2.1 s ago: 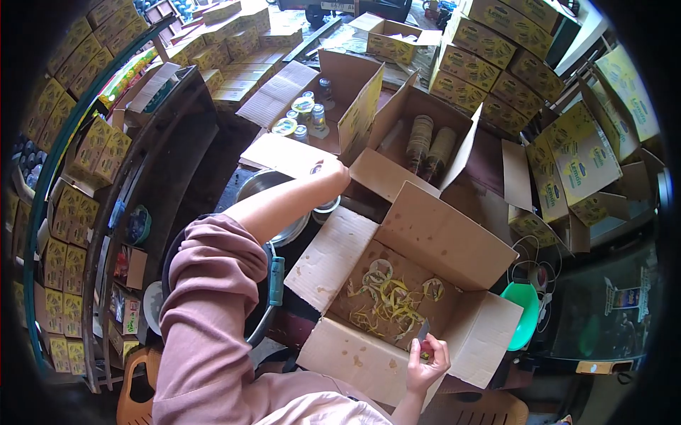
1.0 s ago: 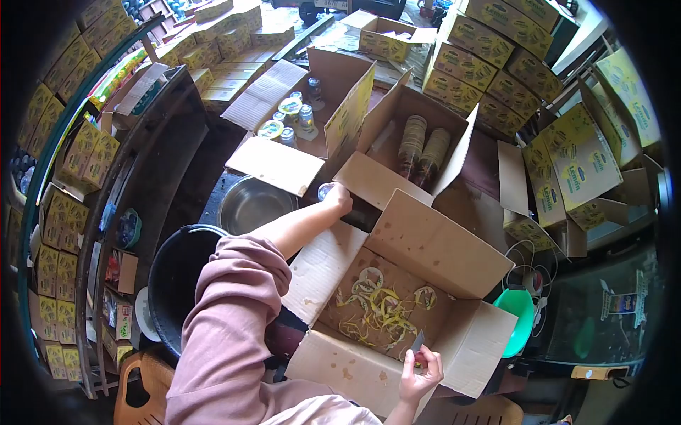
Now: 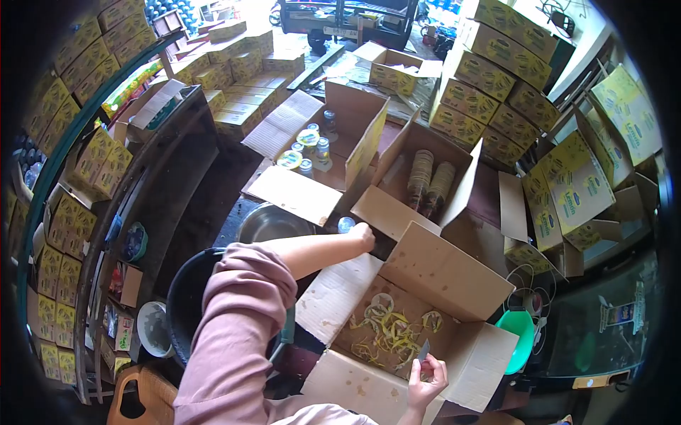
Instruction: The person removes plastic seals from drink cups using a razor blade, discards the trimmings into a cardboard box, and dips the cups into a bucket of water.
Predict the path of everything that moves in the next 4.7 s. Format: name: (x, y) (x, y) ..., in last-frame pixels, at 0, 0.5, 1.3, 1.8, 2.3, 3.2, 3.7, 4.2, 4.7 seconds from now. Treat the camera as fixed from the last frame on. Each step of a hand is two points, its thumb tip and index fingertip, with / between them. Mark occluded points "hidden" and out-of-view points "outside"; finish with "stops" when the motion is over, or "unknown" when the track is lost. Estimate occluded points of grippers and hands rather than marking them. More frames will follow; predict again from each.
razor blade: (424, 352) (414, 347) (214, 337) (194, 314) (196, 337) (212, 295) (207, 293) (158, 359) (208, 419)
lemon drink cup with yellow rim: (329, 123) (329, 123) (329, 123) (329, 123) (329, 123) (327, 127) (330, 87) (214, 163) (151, 242)
left hand: (355, 250)/(354, 247) (241, 175)/(240, 162) (95, 309)/(91, 296) (138, 259)/(141, 245) (178, 183)/(183, 174) (326, 124)/(338, 117) (321, 88)/(325, 81) (216, 144)/(229, 151) (151, 234)/(165, 243)
right hand: (417, 362)/(424, 357) (406, 356)/(418, 348) (212, 339)/(224, 339) (196, 326)/(191, 318) (194, 336)/(195, 341) (211, 292)/(210, 301) (207, 289)/(205, 299) (157, 354)/(159, 368) (203, 418)/(214, 420)

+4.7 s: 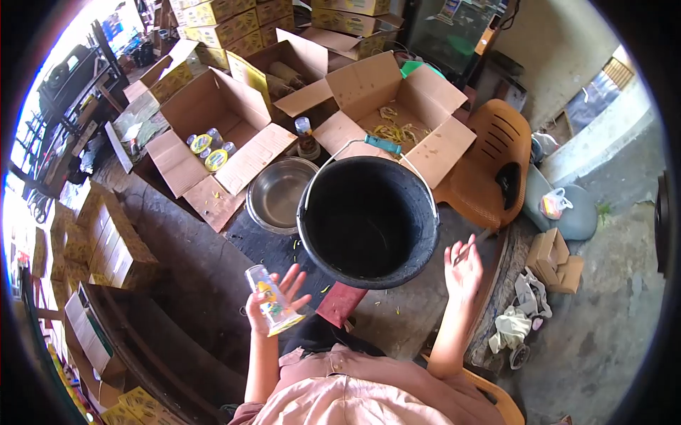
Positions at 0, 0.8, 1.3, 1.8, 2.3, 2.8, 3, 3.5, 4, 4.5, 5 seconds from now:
razor blade: (473, 243) (424, 172) (423, 140) (380, 135) (376, 114) (418, 127) (428, 160) (415, 195) (415, 197) (412, 199) (411, 201)
lemon drink cup with yellow rim: (272, 301) (327, 267) (413, 197) (398, 206) (420, 193) (393, 217) (388, 217) (404, 211) (406, 210) (404, 210) (398, 213)
left hand: (262, 296)/(277, 275) (311, 285)/(305, 260) (428, 211)/(395, 207) (421, 222)/(390, 207) (441, 194)/(399, 179) (407, 207)/(393, 205) (403, 209)/(386, 207) (418, 195)/(395, 197) (420, 195)/(397, 196) (417, 195)/(393, 196) (412, 198)/(389, 201)
right hand: (474, 249)/(474, 237) (421, 182)/(424, 165) (420, 149)/(422, 137) (382, 144)/(377, 124) (382, 116)/(370, 111) (426, 127)/(416, 118) (429, 152)/(426, 151) (424, 178)/(420, 189) stops

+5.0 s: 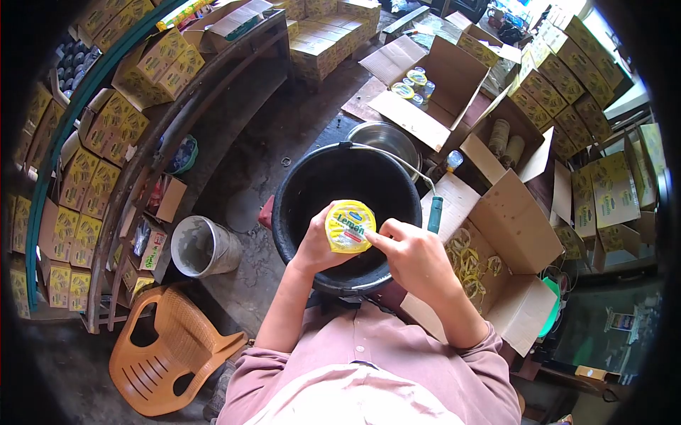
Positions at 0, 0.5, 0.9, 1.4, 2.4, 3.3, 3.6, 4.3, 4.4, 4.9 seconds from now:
razor blade: (355, 227) (387, 225) (357, 210) (354, 216) (413, 245) (474, 272) (474, 272) (477, 273) stops
lemon drink cup with yellow rim: (349, 227) (352, 218) (351, 219) (351, 219) (340, 222) (310, 221) (312, 241) stops
left hand: (368, 245)/(359, 212) (360, 241)/(353, 205) (364, 235)/(344, 198) (365, 233)/(344, 200) (354, 233)/(348, 201) (323, 239)/(325, 220) (319, 253)/(319, 236) (324, 257)/(323, 229) (321, 256)/(320, 236) (329, 261)/(323, 233)
right hand: (387, 250)/(371, 235) (417, 247)/(402, 230) (378, 233)/(367, 214) (372, 234)/(360, 217) (425, 264)/(426, 240) (468, 287)/(482, 274) (470, 286)/(482, 274) (471, 286)/(485, 276) stops

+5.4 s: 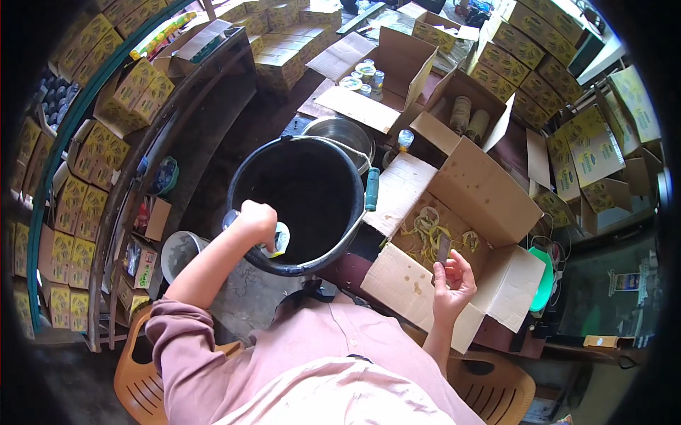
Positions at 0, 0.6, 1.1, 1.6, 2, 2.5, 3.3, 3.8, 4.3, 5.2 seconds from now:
razor blade: (443, 253) (472, 277) (476, 279) (449, 262) (463, 257) (467, 265) (495, 245) (493, 242) (492, 246) (493, 258)
lemon drink cup with yellow rim: (256, 232) (276, 238) (277, 204) (291, 186) (272, 231) (311, 179) (465, 240) (464, 237) (467, 243) (472, 251)
left hand: (269, 253)/(259, 229) (291, 262)/(274, 238) (298, 194)/(292, 188) (279, 208)/(294, 165) (283, 248)/(282, 222) (310, 182)/(301, 161) (454, 261)/(463, 221) (460, 257)/(463, 220) (460, 265)/(466, 227) (466, 276)/(475, 241)
right hand: (437, 266)/(450, 253) (467, 288)/(479, 276) (468, 291)/(482, 279) (440, 275)/(459, 262) (456, 269)/(472, 254) (464, 277)/(477, 261) (505, 266)/(508, 256) (503, 261)/(506, 251) (497, 258)/(509, 237) (498, 263)/(513, 235)

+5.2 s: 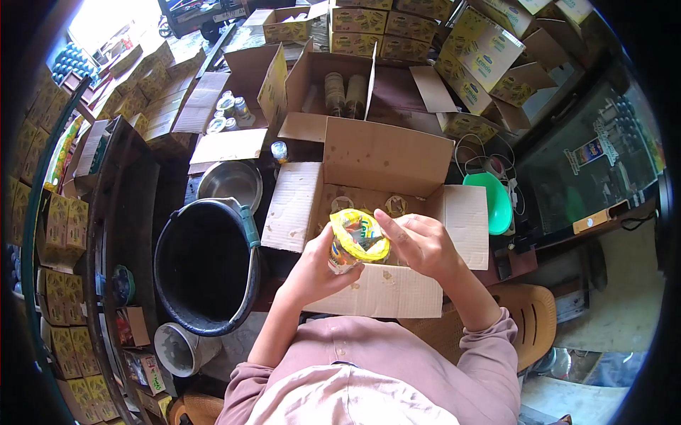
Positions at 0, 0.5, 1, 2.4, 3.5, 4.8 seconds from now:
razor blade: (371, 241) (373, 242) (367, 239) (377, 222) (377, 231) (372, 223)
lemon drink cup with yellow rim: (354, 240) (357, 240) (357, 251) (360, 224) (360, 249) (365, 233)
left hand: (361, 267)/(352, 229) (363, 269)/(359, 229) (355, 287)/(367, 254) (366, 250)/(352, 212) (351, 285)/(377, 257) (369, 260)/(361, 218)
right hand: (388, 239)/(377, 209) (386, 237)/(379, 209) (381, 240)/(374, 216) (391, 214)/(389, 187) (387, 225)/(388, 202) (391, 221)/(391, 198)

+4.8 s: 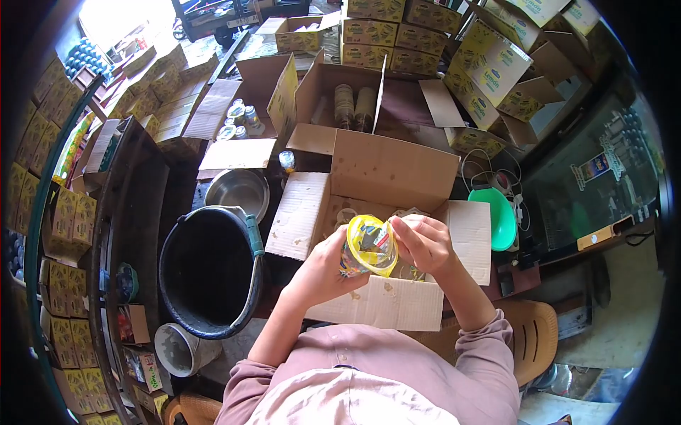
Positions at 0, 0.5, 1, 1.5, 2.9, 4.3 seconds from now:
lemon drink cup with yellow rim: (366, 248) (367, 254) (360, 262) (344, 259) (337, 247) (348, 256)
left hand: (368, 275)/(363, 233) (361, 288)/(374, 262) (343, 293)/(379, 275) (342, 296)/(353, 251) (363, 265)/(324, 224) (360, 276)/(336, 235)
right hand: (391, 237)/(391, 215) (387, 244)/(381, 231) (385, 237)/(387, 231) (414, 237)/(403, 222) (370, 255)/(377, 250) (381, 253)/(386, 244)

